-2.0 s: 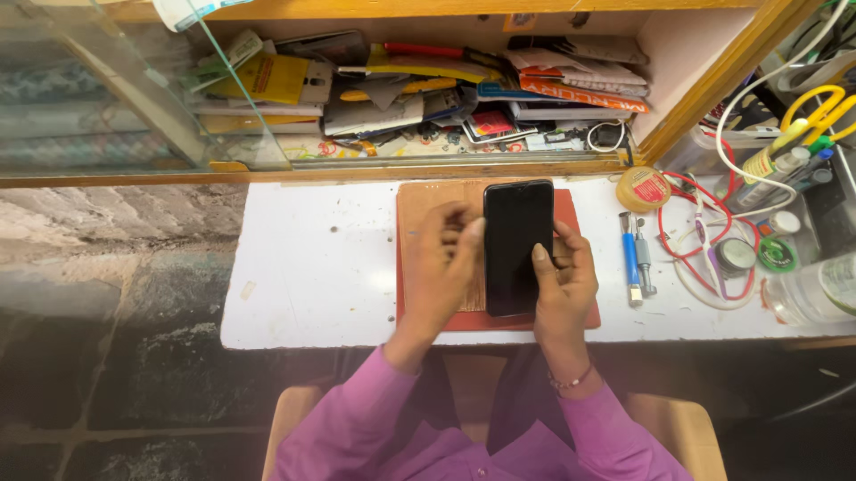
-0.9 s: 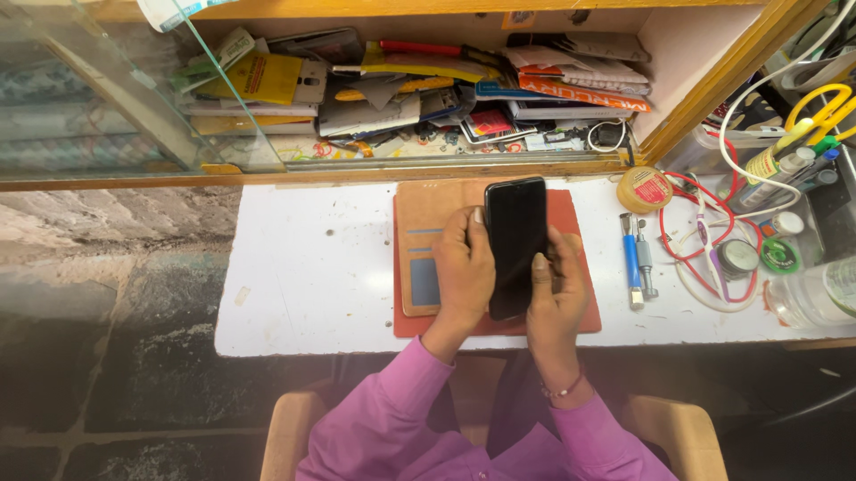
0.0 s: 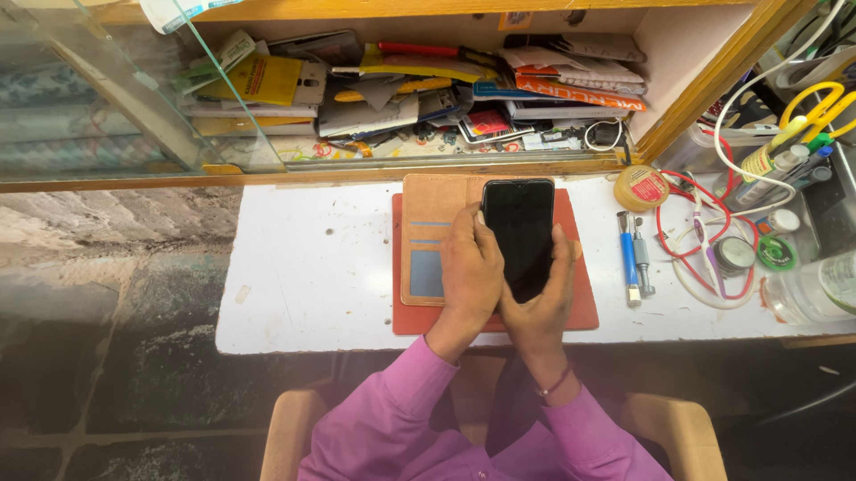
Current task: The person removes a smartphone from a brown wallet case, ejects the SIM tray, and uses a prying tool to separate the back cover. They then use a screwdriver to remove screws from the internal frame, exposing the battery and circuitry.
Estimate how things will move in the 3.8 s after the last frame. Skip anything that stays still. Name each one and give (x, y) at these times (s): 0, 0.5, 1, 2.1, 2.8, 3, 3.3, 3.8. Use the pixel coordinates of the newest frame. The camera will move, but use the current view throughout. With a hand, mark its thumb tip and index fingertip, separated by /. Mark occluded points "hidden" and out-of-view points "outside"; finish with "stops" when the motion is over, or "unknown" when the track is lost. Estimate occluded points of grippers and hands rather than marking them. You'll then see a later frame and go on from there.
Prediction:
brown wallet phone case: (465, 240) (466, 242) (466, 242) (460, 259) stops
left hand: (480, 220)/(484, 203) (477, 222)/(480, 195) (473, 219)/(478, 204) (512, 188)/(521, 185) (502, 194)/(523, 187) (507, 188)/(531, 180) (522, 189)/(546, 179) (513, 224)/(536, 191)
right hand: (493, 274)/(557, 227) (477, 278)/(559, 227) (465, 287)/(558, 230) (468, 287)/(551, 235) (469, 290)/(555, 236) (468, 290)/(556, 236) (469, 288)/(555, 233) (481, 281)/(559, 235)

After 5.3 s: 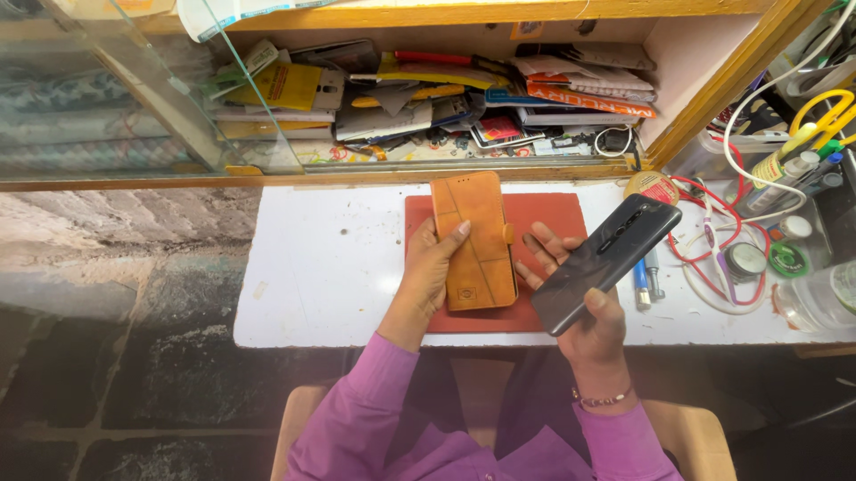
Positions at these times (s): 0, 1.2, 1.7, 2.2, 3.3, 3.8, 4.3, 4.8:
black smartphone: (606, 263) (551, 255) (532, 244) (506, 250) (507, 249) (504, 249) (509, 250) (498, 247)
brown wallet phone case: (475, 240) (280, 249) stops
left hand: (465, 224)/(466, 215) (330, 242)/(254, 221) (387, 241)/(387, 222) (483, 227)/(504, 218) (478, 225)/(495, 212) (476, 226)/(493, 214) (479, 228)/(496, 209) (470, 222)/(487, 210)
right hand: (587, 294)/(566, 239) (520, 279)/(547, 236) (497, 271)/(576, 227) (494, 272)/(529, 231) (520, 265)/(540, 236) (518, 263)/(535, 232) (523, 261)/(537, 231) (504, 267)/(525, 238)

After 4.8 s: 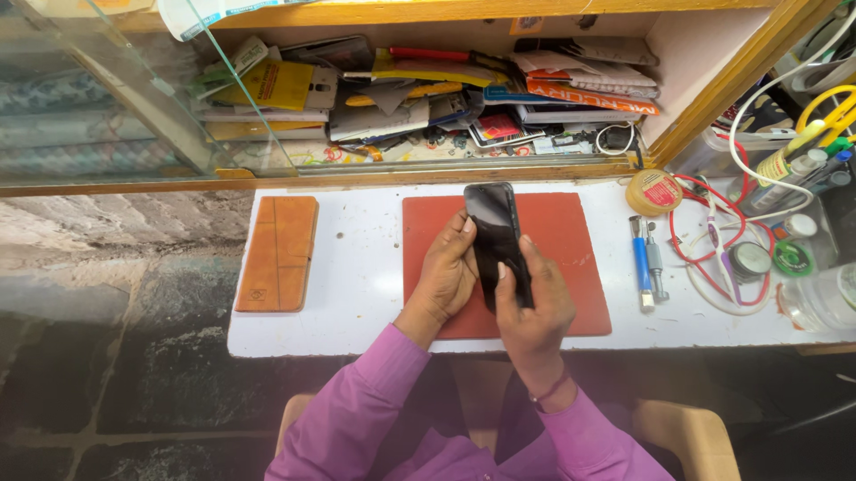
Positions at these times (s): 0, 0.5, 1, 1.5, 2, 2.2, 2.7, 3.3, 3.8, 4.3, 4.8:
black smartphone: (499, 247) (519, 245) (522, 246) (522, 245) (522, 245) (518, 241) (516, 238) (515, 240) (521, 246) stops
left hand: (470, 222)/(487, 209) (507, 255)/(497, 195) (511, 252)/(501, 192) (510, 253)/(501, 193) (510, 254)/(502, 194) (504, 250)/(493, 191) (480, 228)/(492, 201) (486, 221)/(499, 205) (489, 225)/(492, 225) (487, 229)/(486, 231) (480, 213)/(481, 224)
right hand: (506, 268)/(527, 239) (536, 258)/(551, 228) (538, 258)/(554, 226) (539, 258)/(553, 226) (538, 258)/(554, 227) (531, 257)/(564, 217) (493, 278)/(539, 219) (489, 282)/(540, 223) (486, 281)/(560, 230) stops

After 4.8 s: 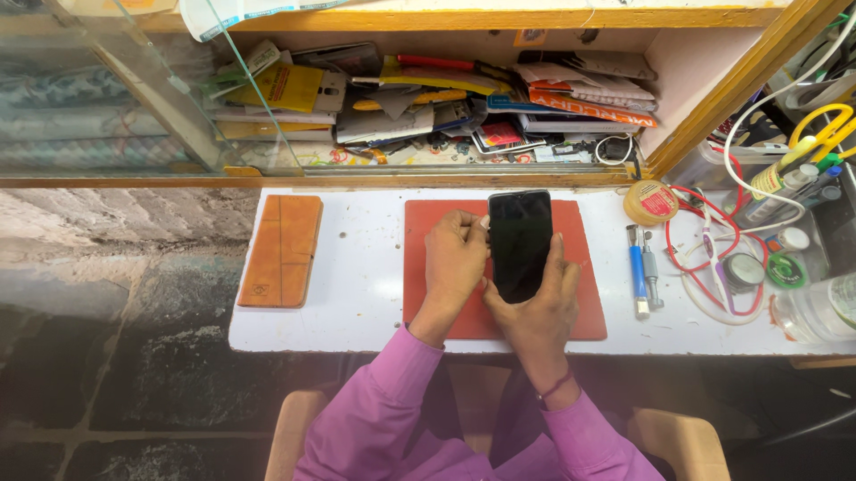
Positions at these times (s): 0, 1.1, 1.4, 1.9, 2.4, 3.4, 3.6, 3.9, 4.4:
left hand: (485, 214)/(486, 225) (506, 249)/(502, 228) (506, 249)/(504, 231) (505, 250)/(504, 232) (495, 245)/(502, 230) (506, 244)/(508, 228) stops
right hand: (482, 283)/(558, 236) (528, 271)/(551, 237) (527, 271)/(551, 237) (527, 270)/(550, 236) (517, 271)/(541, 241) (530, 267)/(551, 237) stops

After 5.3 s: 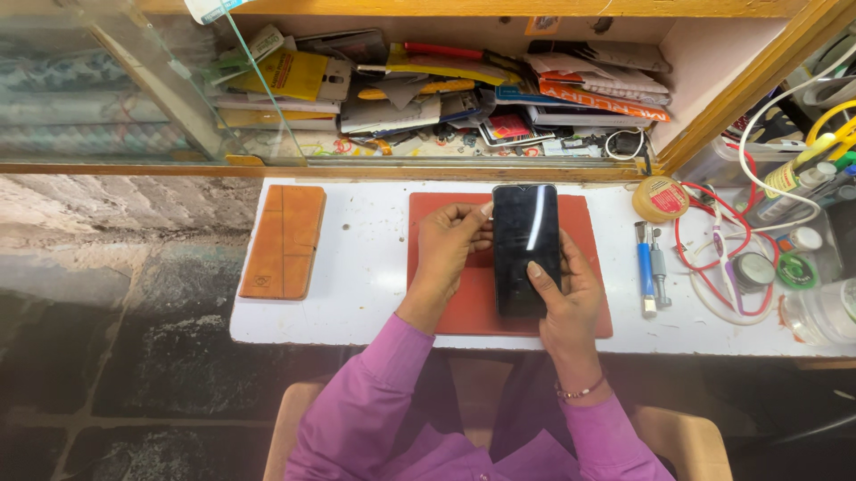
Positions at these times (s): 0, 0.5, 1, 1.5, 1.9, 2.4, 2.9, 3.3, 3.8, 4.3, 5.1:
small SIM card tray: (490, 211) (486, 213) (484, 213) (481, 214) (478, 216) (441, 218) (347, 220) (349, 219) (348, 213) (348, 213) hidden
left hand: (486, 205)/(487, 215) (480, 203)/(484, 214) (479, 202)/(482, 215) (470, 202)/(471, 211) (463, 200)/(467, 213) (427, 208)/(431, 218) (339, 206)/(337, 214) (343, 212)/(340, 221) (339, 218)/(332, 227) (349, 211)/(328, 213) (407, 210)/(395, 226)

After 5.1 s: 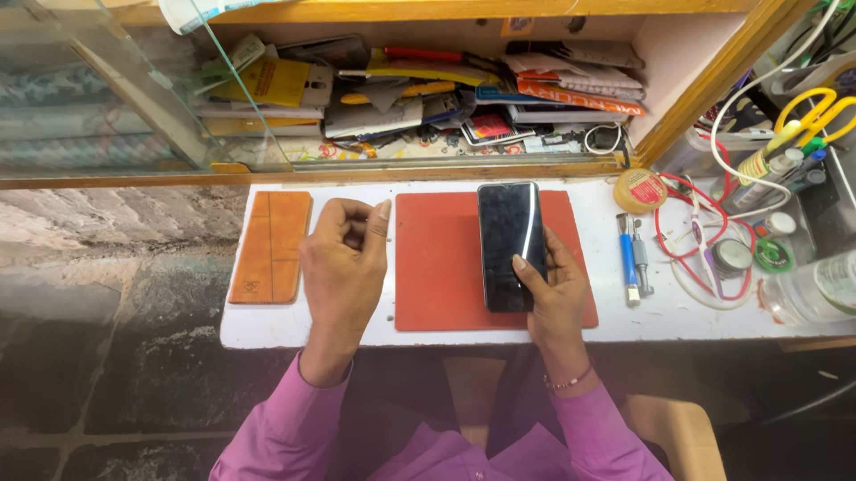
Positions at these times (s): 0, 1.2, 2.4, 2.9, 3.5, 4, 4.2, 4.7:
black smartphone: (512, 247) (515, 248) (512, 234) (510, 236) (507, 242) (505, 241) (502, 237) (495, 224)
right hand: (515, 262)/(534, 223) (522, 260)/(537, 224) (498, 281)/(527, 225) (497, 284)/(526, 226) (481, 289)/(525, 224) (476, 291)/(529, 222) (491, 289)/(515, 222) (531, 233)/(532, 179)

